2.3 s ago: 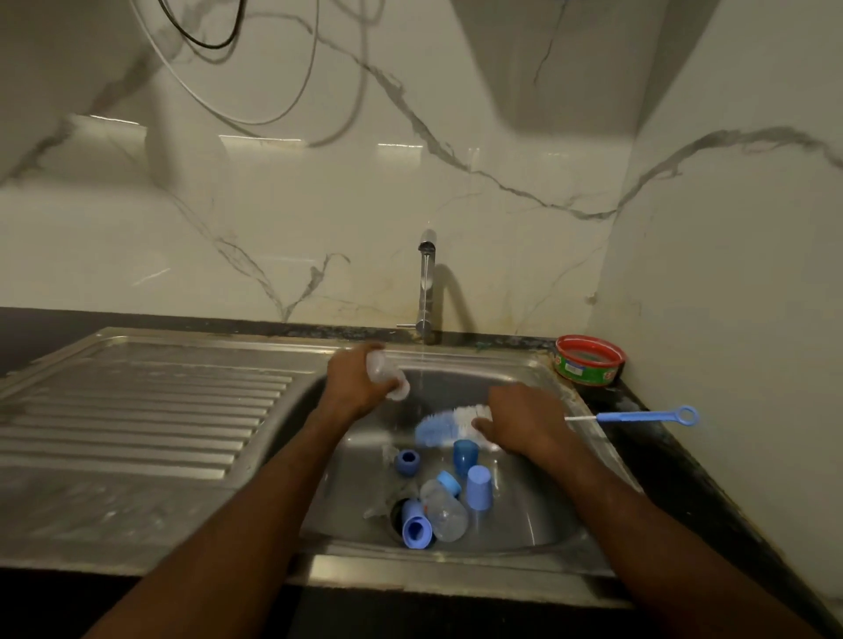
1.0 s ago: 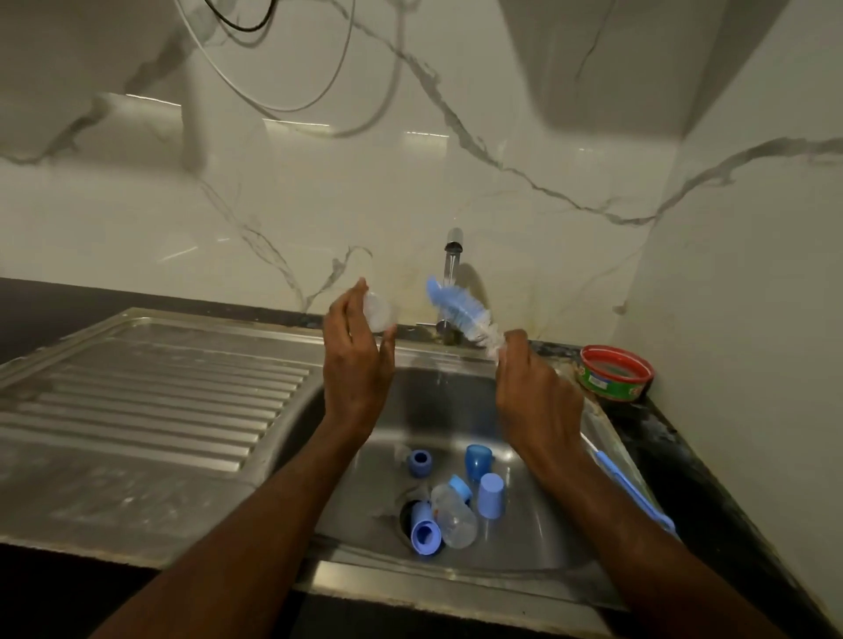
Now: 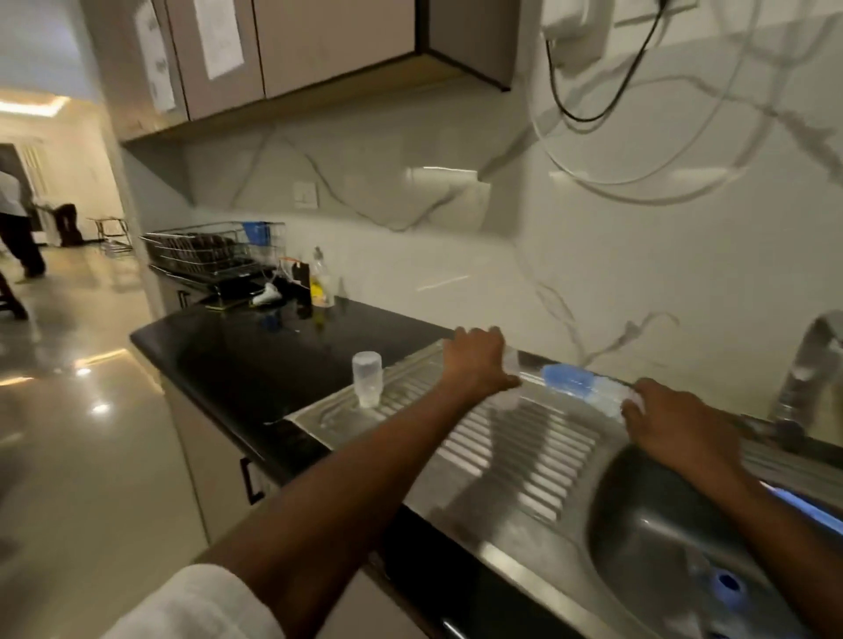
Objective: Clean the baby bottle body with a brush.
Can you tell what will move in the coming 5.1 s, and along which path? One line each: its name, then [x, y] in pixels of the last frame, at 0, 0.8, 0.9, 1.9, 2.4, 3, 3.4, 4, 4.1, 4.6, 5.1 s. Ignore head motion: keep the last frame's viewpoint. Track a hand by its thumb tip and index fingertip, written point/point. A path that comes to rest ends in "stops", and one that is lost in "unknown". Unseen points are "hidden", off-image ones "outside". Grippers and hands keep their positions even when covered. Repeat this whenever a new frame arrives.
blue and white bottle brush: [601, 391] [461, 366] [463, 368] [708, 449] [808, 568] [818, 573] outside outside outside outside outside
clear plastic baby bottle: [506, 377] [395, 369] [393, 370] [413, 369] hidden hidden hidden hidden hidden hidden hidden
clear baby bottle with blue print: outside outside outside outside outside outside outside [797, 466] [795, 456] [803, 464] [793, 462]
left hand: [521, 379]/[492, 342] [406, 369]/[397, 332] [403, 368]/[395, 333] [640, 412]/[623, 395] [757, 605]/[734, 585] outside outside [796, 439]/[827, 465] [820, 437]/[820, 454] [838, 491]/[798, 450] [803, 446]/[814, 452]
right hand: [627, 400]/[635, 396] [478, 371]/[487, 365] [479, 373]/[489, 370] [735, 459]/[757, 460] outside outside outside outside outside outside outside

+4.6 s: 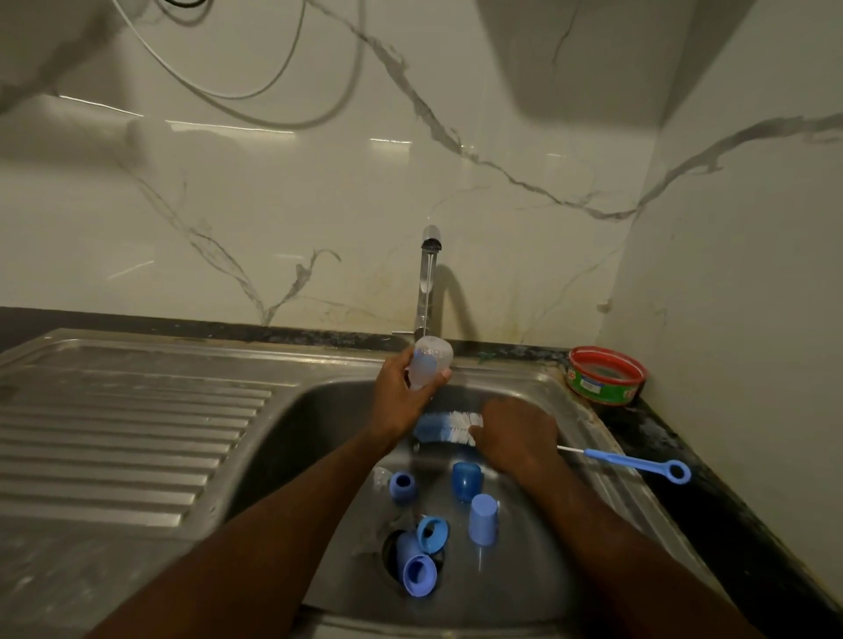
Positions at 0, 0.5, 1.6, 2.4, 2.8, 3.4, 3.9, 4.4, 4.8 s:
blue and white bottle brush: [458, 427] [463, 433] [450, 360] [462, 348] [458, 347] stops
clear baby bottle with blue print: [428, 361] [418, 361] [408, 379] [436, 375] [445, 382] [453, 392] [441, 384] [444, 390] [450, 391]
left hand: [445, 374]/[424, 350] [416, 345]/[429, 348] [419, 383]/[412, 365] [444, 390]/[436, 364] [450, 401]/[445, 370] [462, 408]/[458, 377] [449, 397]/[447, 370] [446, 406]/[442, 372] [454, 409]/[451, 375]
right hand: [477, 428]/[488, 420] [484, 423]/[493, 412] [476, 382]/[486, 366] [484, 375]/[496, 357] [479, 376]/[487, 360] stops

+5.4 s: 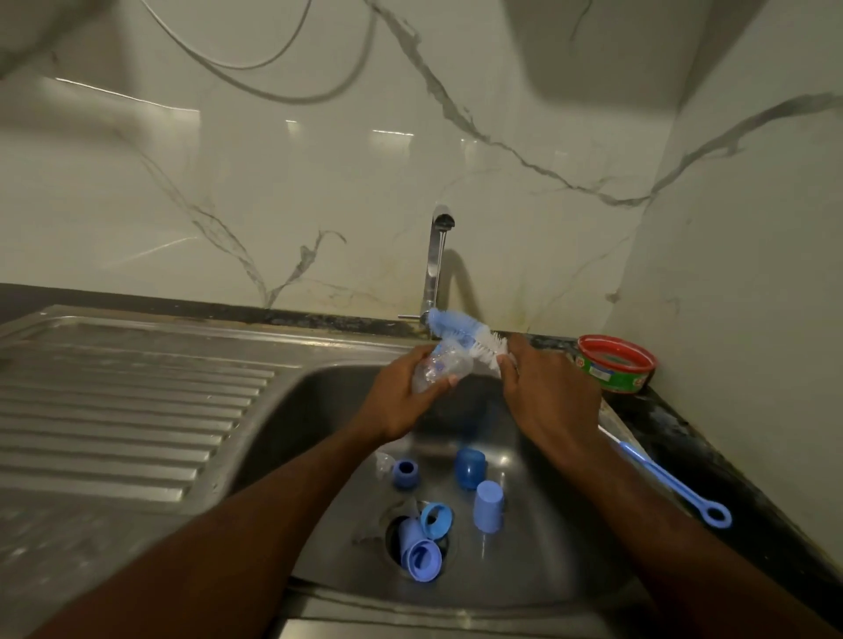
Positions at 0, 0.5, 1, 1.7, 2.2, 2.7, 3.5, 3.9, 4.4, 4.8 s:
blue and white bottle brush: [479, 340] [462, 339] [444, 349] [474, 339] [446, 354] [489, 330] [463, 345] [453, 358] [471, 334] [476, 336]
clear baby bottle with blue print: [441, 366] [444, 368] [438, 371] [440, 363] [453, 354] [454, 354] [433, 356] [442, 347] [440, 356] [437, 354]
left hand: [454, 379]/[443, 346] [459, 375]/[439, 356] [428, 367]/[436, 354] [445, 376]/[445, 355] [441, 366]/[442, 349] [453, 380]/[456, 359] [438, 358]/[441, 344] [449, 375]/[443, 348] [433, 362]/[437, 341] [439, 368]/[435, 344]
right hand: [502, 354]/[513, 345] [489, 354]/[495, 350] [479, 379]/[484, 364] [498, 354]/[501, 344] [514, 380]/[522, 381] [507, 362]/[515, 351] [518, 350]/[536, 348] [484, 364]/[490, 364] [497, 350]/[502, 341] [499, 357]/[509, 342]

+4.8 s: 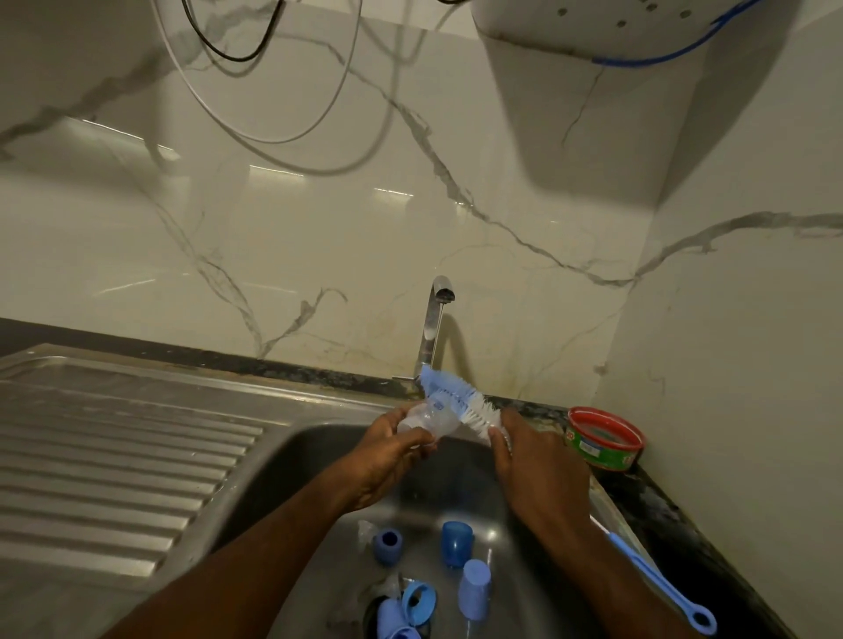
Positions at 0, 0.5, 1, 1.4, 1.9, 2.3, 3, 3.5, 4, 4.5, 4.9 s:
blue and white bottle brush: [470, 404] [445, 421] [454, 408] [468, 404] [458, 410] [456, 409] [466, 413] [454, 424] [458, 422] [459, 426] [457, 431]
clear baby bottle with blue print: [431, 420] [429, 412] [426, 420] [432, 418] [430, 420] [418, 415] [424, 424] [420, 435] [423, 434] [432, 445] [419, 442]
left hand: [432, 435]/[429, 409] [427, 444]/[427, 410] [422, 418]/[429, 398] [436, 430]/[437, 407] [417, 401]/[434, 397] [415, 420]/[420, 401] [430, 427]/[424, 393] [424, 428]/[415, 409] [426, 423]/[428, 415] [429, 429]/[431, 414] [414, 438]/[416, 426]
right hand: [492, 428]/[502, 413] [475, 442]/[477, 430] [482, 433]/[490, 419] [493, 423]/[498, 420] [479, 434]/[482, 428] [479, 434]/[484, 418] [491, 431]/[496, 418] [480, 444]/[483, 426] [489, 441]/[493, 430] [486, 444]/[494, 429] [482, 448]/[488, 431]

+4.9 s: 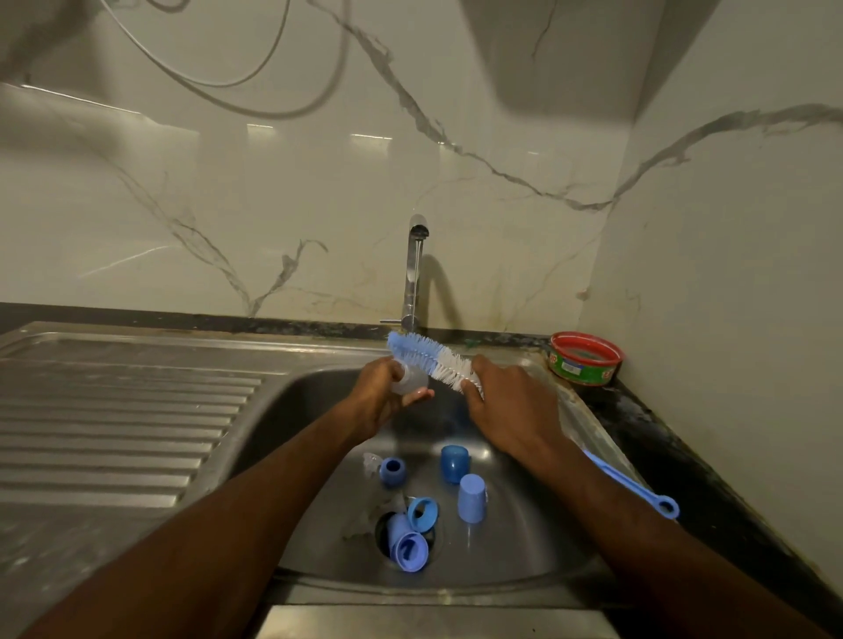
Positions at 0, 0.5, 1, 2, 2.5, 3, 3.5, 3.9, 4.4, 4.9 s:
blue and white bottle brush: [443, 362] [465, 348] [433, 353] [431, 373] [439, 369] [444, 369] [449, 373] [442, 357] [437, 347] [427, 346]
clear baby bottle with blue print: [410, 378] [413, 372] [421, 390] [414, 402] [409, 384] [404, 384] [411, 387] [420, 378] [429, 378] [401, 362]
left hand: [404, 374]/[407, 364] [426, 363]/[415, 355] [443, 386]/[433, 373] [423, 383]/[414, 383] [422, 404]/[407, 385] [423, 399]/[405, 382] [422, 402]/[402, 376] [436, 401]/[409, 362] [440, 391]/[423, 362] [425, 371]/[408, 351]
right hand: [466, 375]/[472, 360] [485, 363]/[496, 351] [456, 380]/[456, 359] [457, 390]/[454, 379] [466, 384]/[464, 372] [471, 387]/[467, 377] [478, 391]/[475, 381] [462, 384]/[467, 366] [468, 365]/[468, 360] [457, 362]/[463, 362]

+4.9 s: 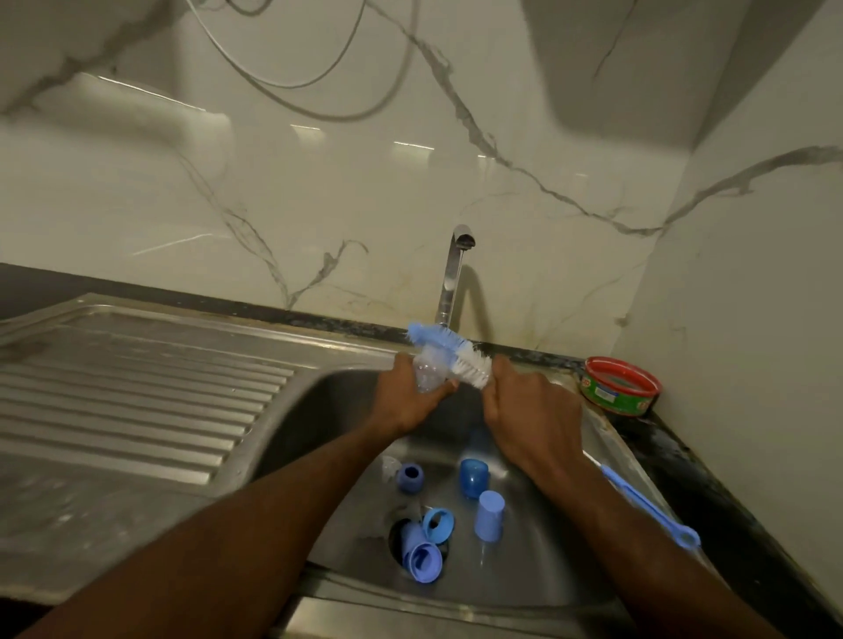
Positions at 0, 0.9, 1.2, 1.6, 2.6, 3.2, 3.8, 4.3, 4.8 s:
blue and white bottle brush: [462, 356] [473, 363] [503, 369] [496, 363] [447, 361] [457, 359] [454, 364] [460, 360] [475, 348]
clear baby bottle with blue print: [432, 369] [482, 412] [451, 377] [460, 388] [459, 403] [457, 399] [455, 400] [459, 396] [440, 373]
left hand: [456, 381]/[440, 359] [490, 428]/[497, 393] [461, 394]/[463, 359] [470, 395]/[471, 372] [470, 396]/[469, 380] [470, 398]/[469, 378] [468, 404]/[463, 374] [475, 401]/[470, 377] [470, 378]/[446, 349]
right hand: [491, 374]/[496, 375] [502, 364]/[507, 385] [527, 371]/[537, 386] [520, 367]/[527, 381] [471, 391]/[477, 374] [487, 380]/[489, 383] [477, 382]/[482, 383] [486, 380]/[489, 377] [499, 367]/[510, 356]

